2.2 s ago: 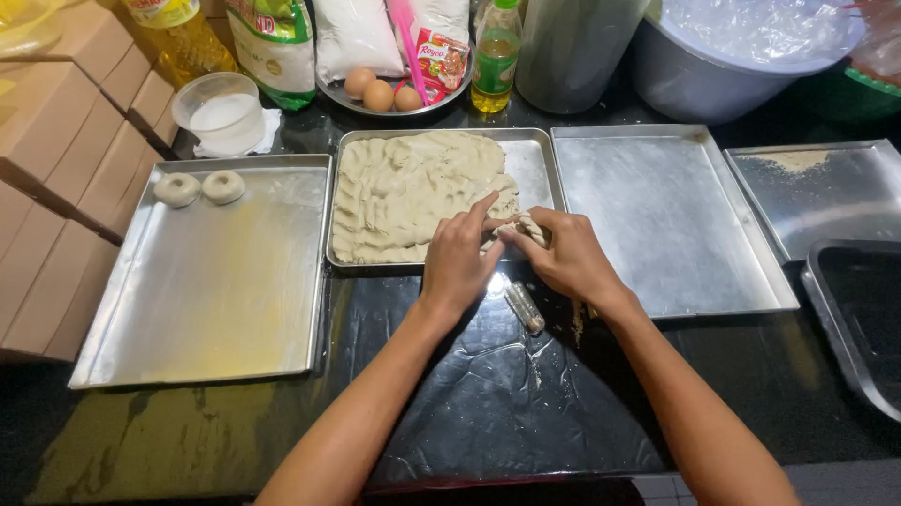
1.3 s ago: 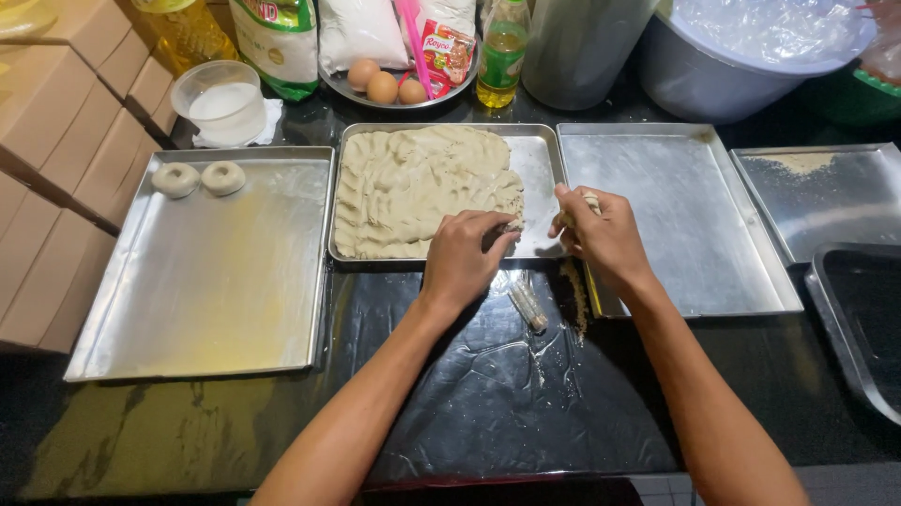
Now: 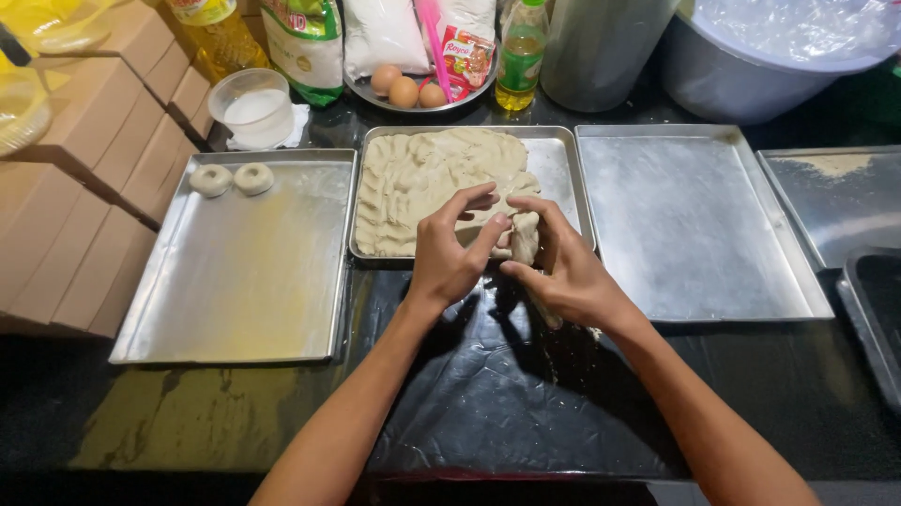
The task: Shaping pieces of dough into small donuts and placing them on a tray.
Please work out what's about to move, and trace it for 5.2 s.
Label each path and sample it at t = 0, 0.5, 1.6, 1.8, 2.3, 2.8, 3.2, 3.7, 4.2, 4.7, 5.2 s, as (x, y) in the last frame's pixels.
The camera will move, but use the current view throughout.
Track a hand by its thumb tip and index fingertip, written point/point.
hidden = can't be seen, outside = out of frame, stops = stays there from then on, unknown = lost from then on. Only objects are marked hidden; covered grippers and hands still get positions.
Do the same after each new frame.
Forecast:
small piece of dough: (524, 236) (525, 230) (501, 246) (503, 243) (496, 250) (492, 246) (507, 246) (503, 261) (482, 239) (490, 245) (491, 246)
left hand: (502, 218)/(492, 186) (498, 210)/(497, 197) (495, 211)/(520, 243) (483, 206)/(531, 224) (492, 204)/(526, 257) (497, 214)/(508, 265) (491, 210)/(535, 250) (499, 225)/(530, 251) (496, 221)/(520, 232) (485, 204)/(485, 262) (525, 246)/(535, 243)
right hand: (503, 269)/(506, 201) (515, 240)/(512, 221) (489, 283)/(490, 201) (491, 278)/(495, 208) (496, 260)/(487, 236) (486, 289)/(493, 200) (497, 269)/(491, 223) (490, 272)/(481, 221) (545, 225)/(522, 202) (535, 226)/(514, 206) (539, 230)/(522, 209)

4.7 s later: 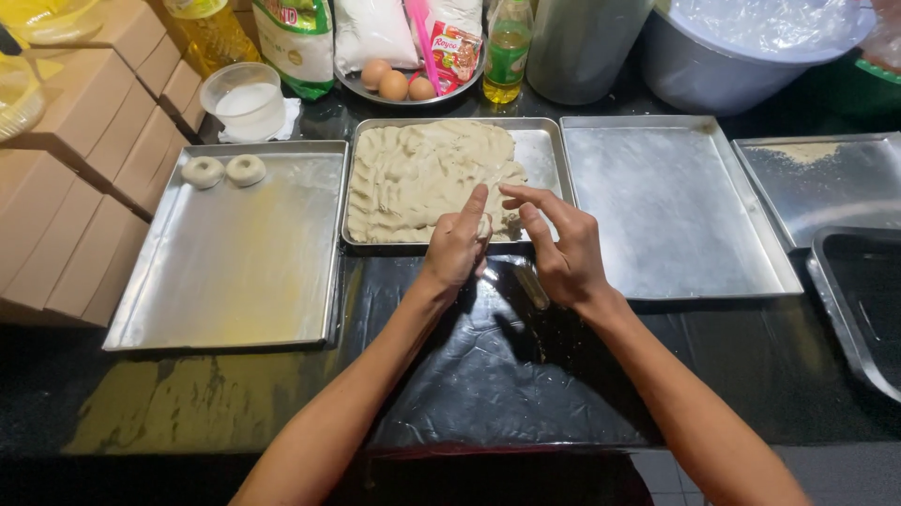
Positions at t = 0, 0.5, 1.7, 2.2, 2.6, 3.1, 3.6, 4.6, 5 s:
small piece of dough: (481, 228) (482, 230) (487, 250) (490, 239) (479, 243) (473, 228) (465, 235) (484, 229) (493, 233)
left hand: (476, 188)/(478, 245) (515, 228)/(525, 226) (490, 201)/(517, 232) (491, 200)/(508, 228) (485, 209)/(492, 224) (503, 221)/(515, 219) (477, 199)/(450, 243) (505, 219)/(513, 227) (501, 212)/(514, 222)
right hand: (524, 205)/(504, 188) (528, 209)/(512, 191) (504, 233)/(499, 215) (507, 217)/(502, 204) (528, 200)/(525, 187) (536, 203)/(533, 189) (530, 221)/(517, 203) (525, 234)/(512, 217) (530, 209)/(526, 197)

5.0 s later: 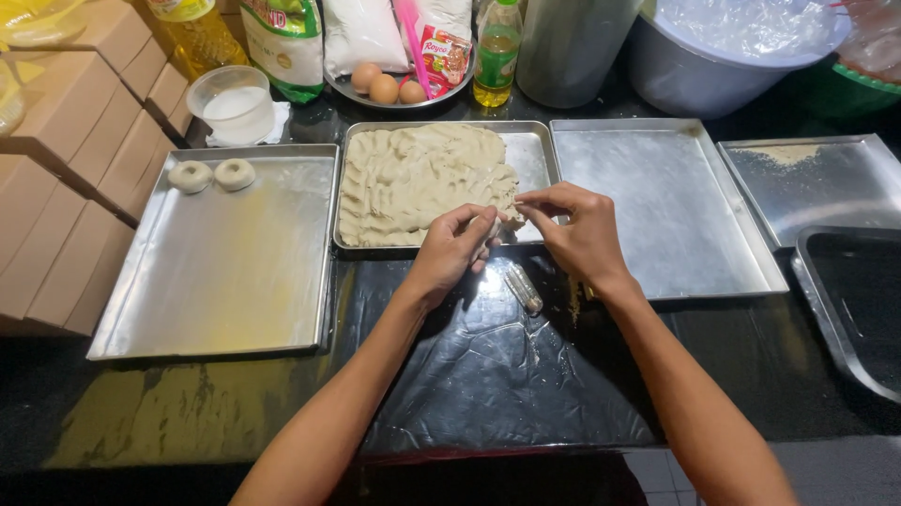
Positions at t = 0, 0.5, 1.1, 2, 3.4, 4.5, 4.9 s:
small piece of dough: (486, 233) (477, 227) (481, 229) (484, 226) (462, 236) (519, 218) (523, 215)
left hand: (493, 212)/(506, 222) (491, 212)/(512, 210) (488, 210)/(513, 220) (497, 213)/(519, 219) (466, 206)/(467, 244) (454, 192)/(476, 192) (456, 193)/(471, 193)
right hand: (521, 209)/(518, 197) (525, 207)/(518, 186) (497, 237)/(492, 221) (515, 221)/(516, 188) (501, 223)/(495, 202) (499, 220)/(494, 205) (513, 203)/(496, 200)

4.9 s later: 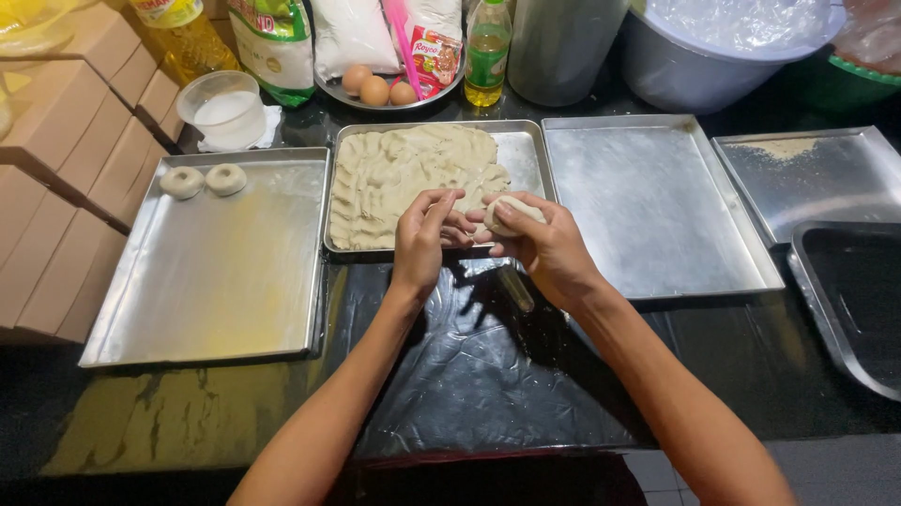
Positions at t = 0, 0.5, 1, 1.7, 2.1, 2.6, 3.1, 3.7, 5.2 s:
small piece of dough: (514, 216) (536, 220) (521, 232) (498, 240) (509, 257) (491, 257) (494, 262) (497, 269) (473, 258)
left hand: (447, 196)/(463, 195) (452, 202)/(474, 200) (432, 198)/(465, 192) (432, 203)/(483, 196) (427, 193)/(483, 197) (419, 192)/(480, 195) (447, 203)/(543, 207) (483, 206)/(555, 232) (462, 201)/(467, 275)
right hand: (503, 204)/(487, 202) (536, 181)/(548, 231) (488, 213)/(474, 191) (510, 223)/(490, 239) (502, 210)/(490, 257) (456, 245)/(460, 213) (441, 262)/(441, 196) (507, 214)/(509, 168) (518, 211)/(515, 197)

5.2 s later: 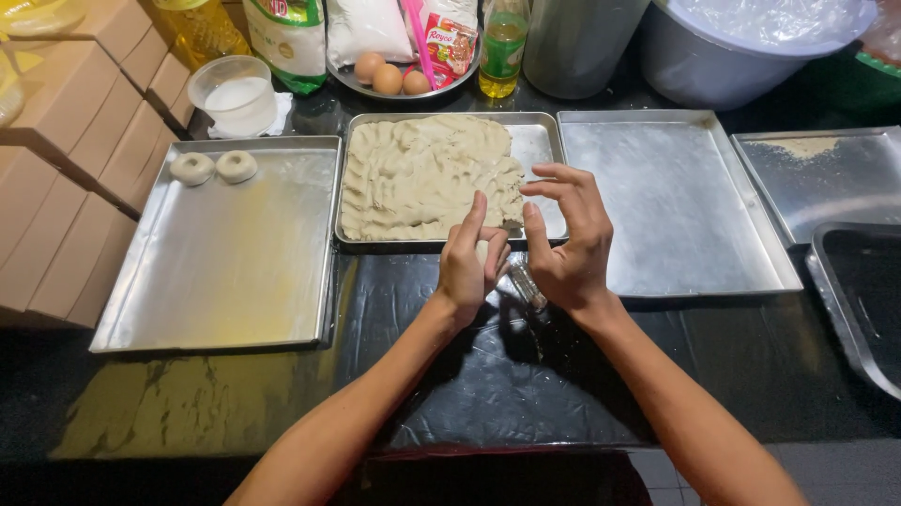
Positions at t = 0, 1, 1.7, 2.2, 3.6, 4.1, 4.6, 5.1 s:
small piece of dough: (483, 253) (476, 248) (502, 252) (481, 241) hidden hidden hidden hidden
left hand: (474, 194)/(476, 269) (478, 205)/(470, 261) (513, 227)/(514, 208) (518, 234)/(524, 213) (463, 189)/(507, 197) (429, 187)/(526, 188) (426, 185)/(529, 195) (468, 202)/(555, 214)
right hand: (531, 206)/(528, 191) (520, 211)/(510, 205) (530, 202)/(521, 193) (547, 197)/(535, 192) (525, 207)/(521, 212) (422, 286)/(423, 208) (455, 261)/(451, 192) (435, 270)/(444, 188)

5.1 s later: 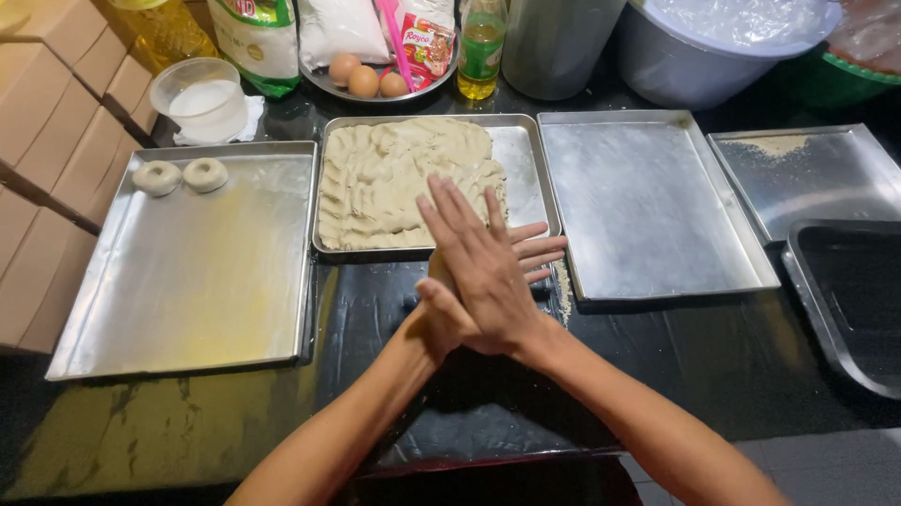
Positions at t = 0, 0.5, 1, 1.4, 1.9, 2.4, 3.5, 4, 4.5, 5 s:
small piece of dough: hidden hidden hidden hidden hidden hidden (504, 255) (476, 234) (480, 247) (478, 239)
left hand: (451, 209)/(540, 219) (364, 184)/(482, 174) (448, 208)/(553, 225) (371, 192)/(465, 174) (444, 210)/(527, 220) (419, 205)/(511, 210) (506, 255)/(530, 235) (490, 241)/(476, 191) (486, 229)/(464, 184) (493, 245)/(465, 181)
right hand: (420, 280)/(427, 196) (405, 321)/(412, 226) (469, 251)/(468, 176) (426, 287)/(437, 211) (488, 228)/(489, 161) (426, 301)/(433, 206) (520, 203)/(511, 172) (474, 261)/(464, 203) (468, 273)/(461, 211) (469, 274)/(461, 219)

